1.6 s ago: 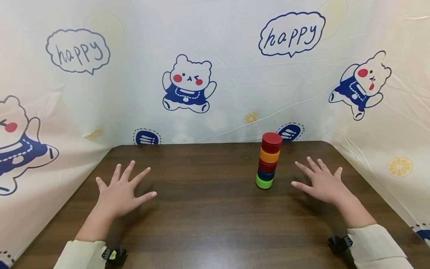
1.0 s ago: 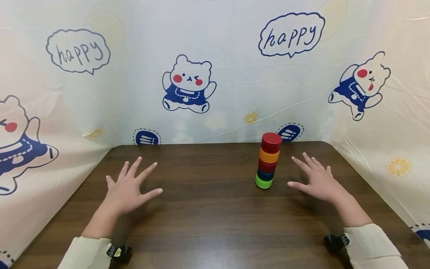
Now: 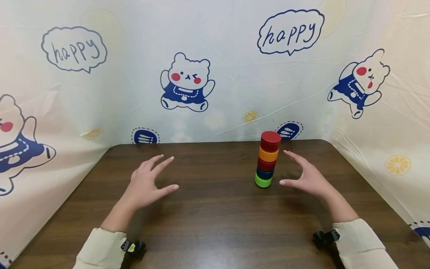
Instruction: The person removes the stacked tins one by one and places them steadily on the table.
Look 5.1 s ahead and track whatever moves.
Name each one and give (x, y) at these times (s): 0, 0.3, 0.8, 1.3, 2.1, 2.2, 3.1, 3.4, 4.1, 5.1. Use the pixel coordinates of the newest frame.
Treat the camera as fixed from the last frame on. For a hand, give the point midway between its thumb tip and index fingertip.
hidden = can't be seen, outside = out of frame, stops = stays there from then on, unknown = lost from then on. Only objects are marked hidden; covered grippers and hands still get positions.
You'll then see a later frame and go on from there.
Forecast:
left hand: (169, 172) (173, 172) (183, 170) (193, 169) (208, 168) (209, 167) (226, 159) (232, 157) (248, 145) (267, 140)
right hand: (277, 166) (274, 163) (270, 159) (268, 156) stops

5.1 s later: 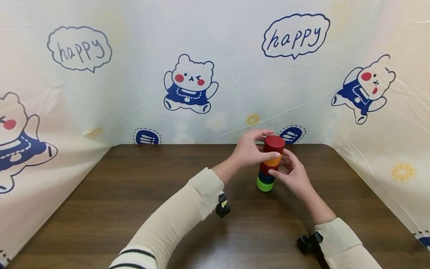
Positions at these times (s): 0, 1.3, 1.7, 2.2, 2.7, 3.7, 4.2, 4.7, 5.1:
red round tin: (274, 144) (267, 146) (257, 146) (246, 146) (241, 150) (232, 158) (231, 164) (229, 168) (227, 168)
left hand: (271, 143) (263, 146) (253, 146) (242, 145) (236, 149) (227, 159) (226, 165) (223, 168) (222, 168)

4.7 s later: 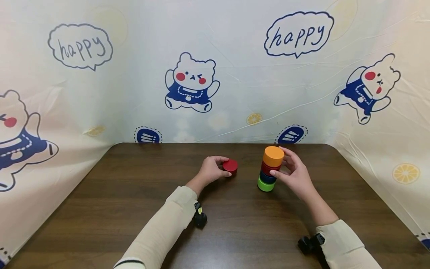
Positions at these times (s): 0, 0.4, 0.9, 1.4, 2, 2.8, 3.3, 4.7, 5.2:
left hand: (224, 168) (223, 168) (225, 166) (228, 163) (231, 158) (240, 153) (249, 152) (272, 153) (271, 153)

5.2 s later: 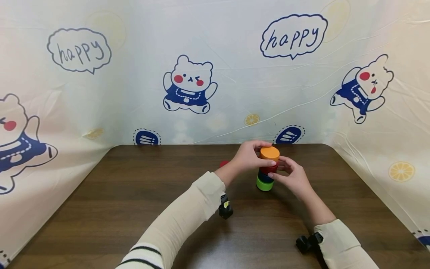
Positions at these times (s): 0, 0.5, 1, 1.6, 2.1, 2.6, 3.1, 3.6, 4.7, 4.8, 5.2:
orange round tin: (270, 155) (263, 153) (255, 156) (247, 158) (241, 161) (233, 162) (227, 162) (219, 165) (209, 165) (208, 165) (204, 167)
left hand: (268, 153) (262, 152) (254, 155) (245, 158) (238, 162) (231, 162) (225, 162) (217, 165) (206, 164) (205, 165) (201, 166)

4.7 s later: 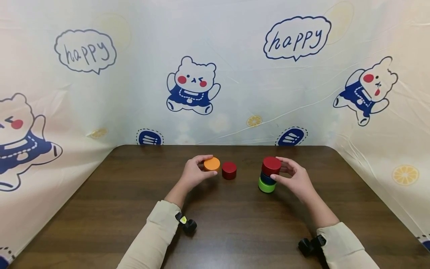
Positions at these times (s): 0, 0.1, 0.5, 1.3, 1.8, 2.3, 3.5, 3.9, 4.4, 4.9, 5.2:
left hand: (208, 165) (207, 165) (204, 166) (201, 168) (201, 164) (202, 161) (211, 158) (214, 160) (219, 162) (226, 166) (233, 168)
right hand: (268, 166) (268, 166) (268, 166) (268, 166) (269, 166) (268, 166) (268, 171) (267, 174) stops

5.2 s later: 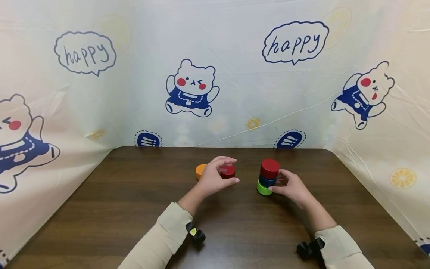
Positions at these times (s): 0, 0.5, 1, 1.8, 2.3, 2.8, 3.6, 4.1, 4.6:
red round tin: (270, 168) (270, 168) (270, 168) (270, 168) (270, 168) (270, 168) (267, 169) (263, 170) (258, 170)
left hand: (231, 170) (240, 169) (248, 167) (258, 168) (262, 167) (265, 168) (261, 169) (258, 170) (252, 170)

